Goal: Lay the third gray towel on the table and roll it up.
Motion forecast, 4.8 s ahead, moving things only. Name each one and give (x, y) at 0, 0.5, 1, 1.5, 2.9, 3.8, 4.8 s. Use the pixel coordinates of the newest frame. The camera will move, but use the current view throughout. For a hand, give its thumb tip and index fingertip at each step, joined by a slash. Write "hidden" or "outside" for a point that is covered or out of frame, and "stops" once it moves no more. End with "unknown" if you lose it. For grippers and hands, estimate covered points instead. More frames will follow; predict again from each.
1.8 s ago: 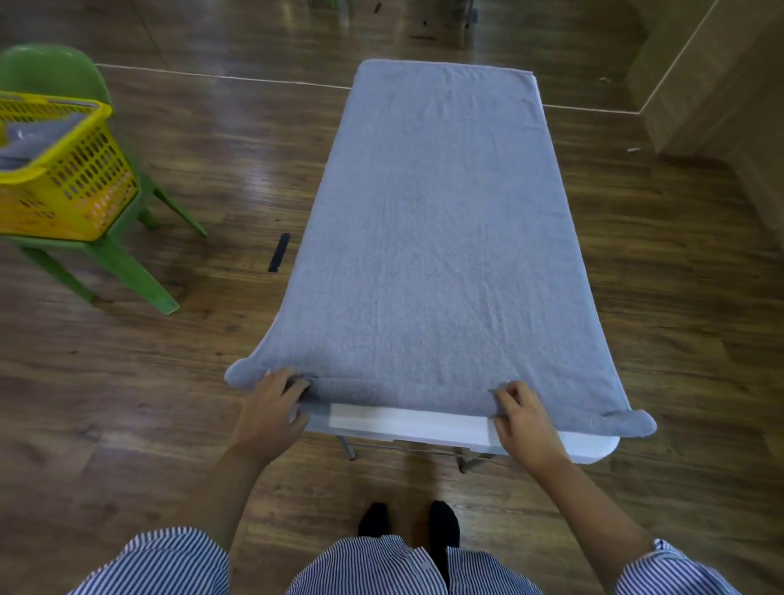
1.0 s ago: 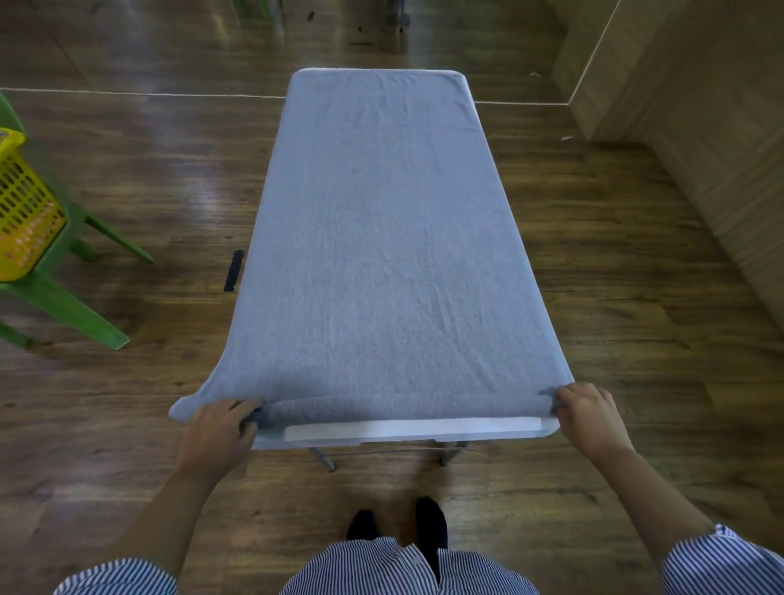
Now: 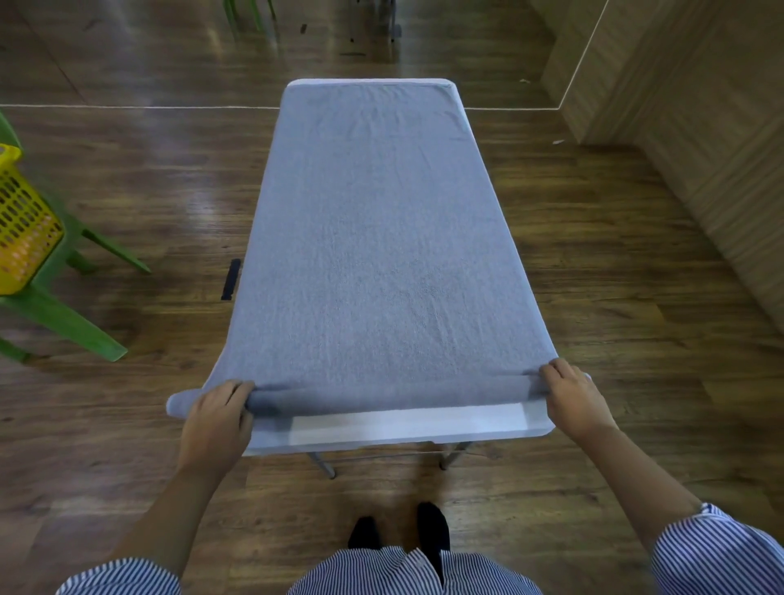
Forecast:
left hand: (243, 412)/(251, 396) (250, 424)/(253, 409) (246, 415)/(252, 403) (248, 415)/(249, 412) (243, 411)/(250, 393) (242, 414)/(241, 405) (242, 416)/(245, 409)
right hand: (567, 405)/(549, 385) (558, 415)/(546, 398) (557, 401)/(540, 386) (554, 399)/(537, 390) (542, 394)/(529, 378) (553, 401)/(527, 377) (559, 392)/(535, 380)

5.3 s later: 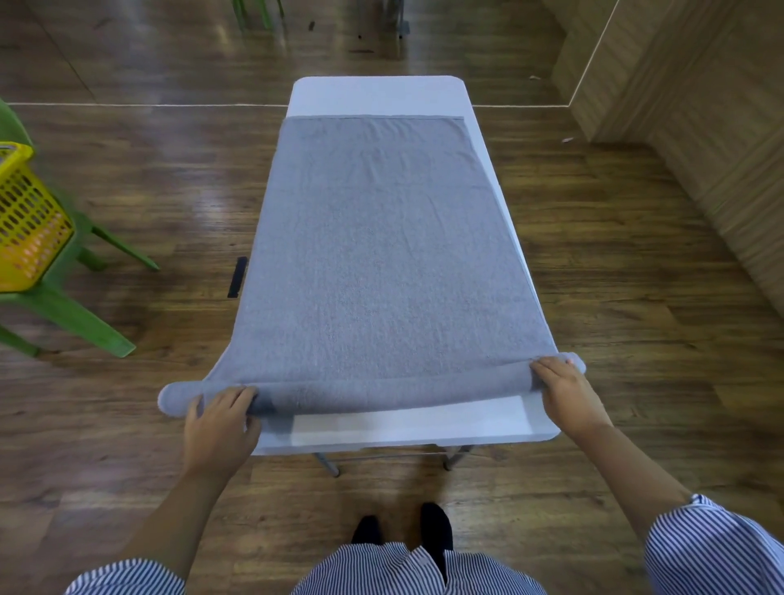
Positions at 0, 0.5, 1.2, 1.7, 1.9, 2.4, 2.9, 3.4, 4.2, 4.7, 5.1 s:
gray towel: (382, 277) (385, 282) (381, 286) (381, 283) (379, 285) (382, 286) (377, 292) (381, 288) (382, 291) stops
left hand: (248, 424)/(250, 400) (249, 414)/(251, 402) (246, 426)/(255, 408) (236, 435)/(244, 396) (228, 420)/(235, 407) (229, 430)/(239, 399) (235, 414)/(236, 404) (233, 434)/(243, 403) (236, 429)/(242, 396) (227, 427)/(237, 399) (232, 428)/(238, 391)
right hand: (560, 400)/(539, 373) (556, 384)/(542, 380) (550, 393)/(532, 380) (549, 401)/(531, 371) (550, 392)/(530, 369) (551, 387)/(537, 373) (555, 403)/(528, 380) (550, 393)/(531, 369) (552, 399)/(536, 376) (543, 383)/(528, 362) (550, 398)/(535, 379)

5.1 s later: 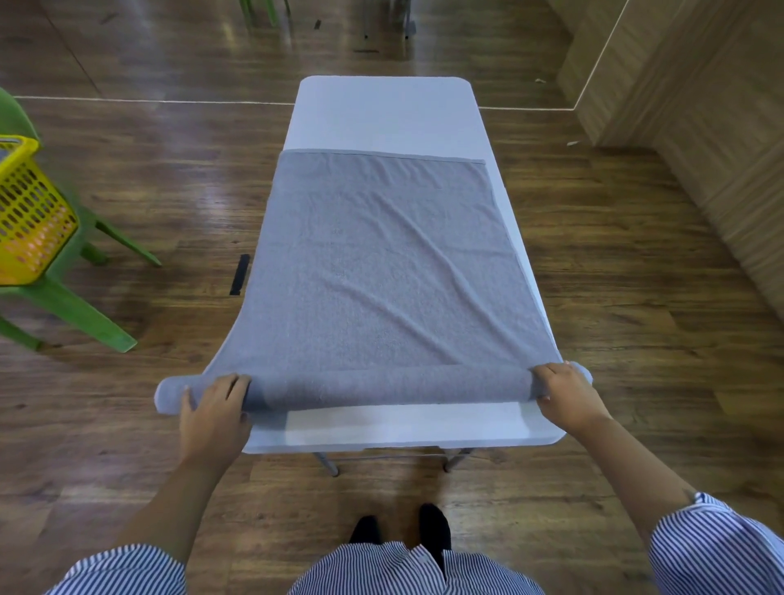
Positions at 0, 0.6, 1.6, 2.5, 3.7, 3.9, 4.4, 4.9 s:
gray towel: (386, 294) (385, 306) (384, 302) (386, 315) (385, 314) (386, 325) (385, 320) (385, 318)
left hand: (234, 426)/(241, 389) (237, 415)/(250, 389) (259, 440)/(261, 402) (275, 417)/(276, 403) (283, 426)/(289, 389) (288, 415)/(291, 396) (284, 422)/(293, 387) (282, 405)/(286, 379)
right hand: (553, 402)/(538, 382) (558, 404)/(545, 384) (540, 412)/(530, 382) (530, 401)/(518, 385) (521, 405)/(512, 376) (522, 398)/(516, 384) (513, 400)/(503, 373) (511, 377)/(513, 365)

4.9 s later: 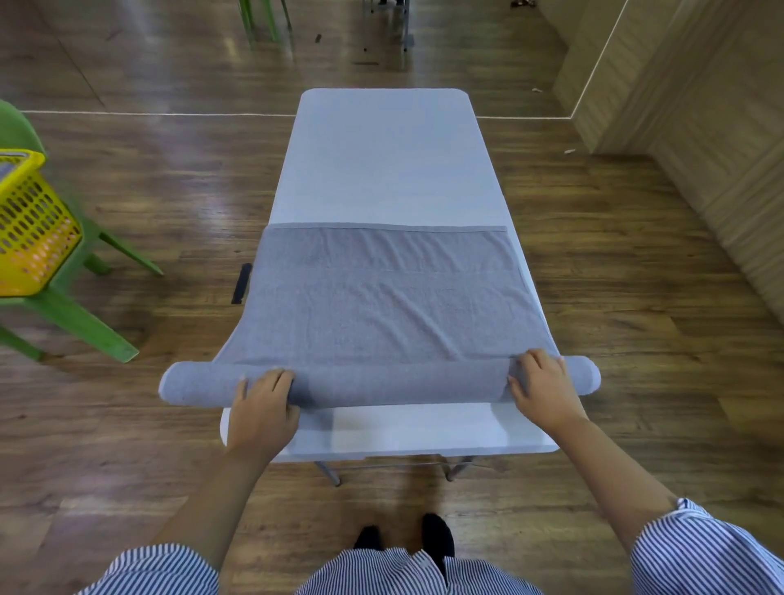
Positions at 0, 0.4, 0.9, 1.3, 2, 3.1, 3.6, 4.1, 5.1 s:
gray towel: (386, 326) (384, 327) (394, 323) (420, 322) (431, 324) (391, 335) (390, 338) stops
left hand: (284, 414)/(288, 387) (316, 415)/(310, 382) (499, 400)/(473, 376) (565, 396)/(531, 370) (560, 385)/(537, 378) (271, 427)/(279, 387) (275, 411)/(277, 389) (268, 423)/(274, 406) (284, 430)/(289, 387)
right hand: (513, 384)/(515, 372) (524, 396)/(515, 362) (577, 361)/(573, 367) (558, 363)/(578, 368) (595, 359)/(587, 352) (579, 402)/(559, 371) (576, 388)/(555, 366) (562, 394)/(546, 383) (540, 401)/(528, 365)

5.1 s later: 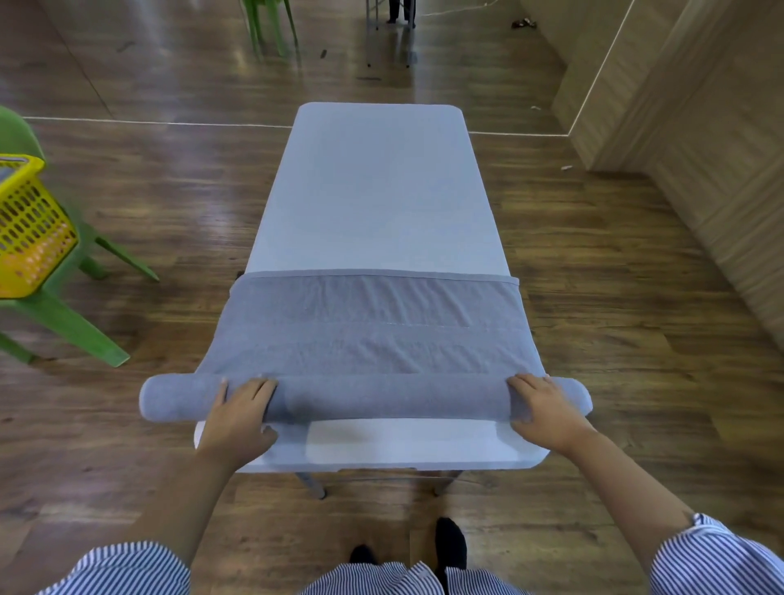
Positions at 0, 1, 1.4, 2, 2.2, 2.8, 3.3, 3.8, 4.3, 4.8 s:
gray towel: (369, 355) (371, 375) (371, 369) (370, 375) (371, 381) (370, 381) (372, 385) (373, 375) (377, 367) (377, 364)
left hand: (259, 439)/(266, 396) (269, 416)/(276, 396) (280, 433)/(284, 398) (289, 430)/(293, 388) (293, 424)/(297, 394) (284, 436)/(292, 391) (293, 416)/(292, 382) (278, 407)/(283, 375) (254, 383)/(277, 353) (280, 335)/(303, 305)
right hand: (516, 416)/(506, 380) (508, 412)/(497, 390) (505, 417)/(500, 385) (493, 414)/(487, 376) (495, 412)/(488, 384) (499, 407)/(488, 375) (499, 391)/(489, 364) (503, 389)/(489, 356) (499, 370)/(481, 352) (434, 294)/(437, 278)

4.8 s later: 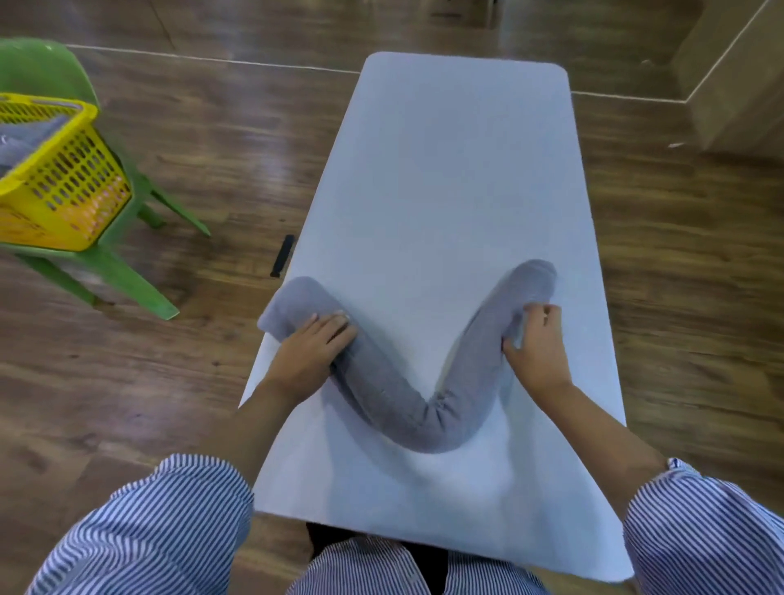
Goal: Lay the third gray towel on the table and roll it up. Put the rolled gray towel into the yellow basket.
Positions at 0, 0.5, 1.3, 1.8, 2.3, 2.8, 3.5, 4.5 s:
gray towel: (428, 417) (413, 407) (370, 371) (385, 364) (383, 368) (384, 383) (335, 369) outside
left hand: (319, 360)/(349, 330) (328, 320)/(352, 311) (333, 368)/(357, 323) (324, 380)/(343, 335) (330, 400)/(357, 331) (341, 402)/(357, 343) (291, 380)/(289, 338) outside
right hand: (509, 339)/(516, 318) (462, 324)/(470, 300) (377, 428)/(411, 337) (414, 415)/(423, 335) (409, 411)/(424, 348) (406, 424)/(427, 364) (355, 395)/(366, 345) outside

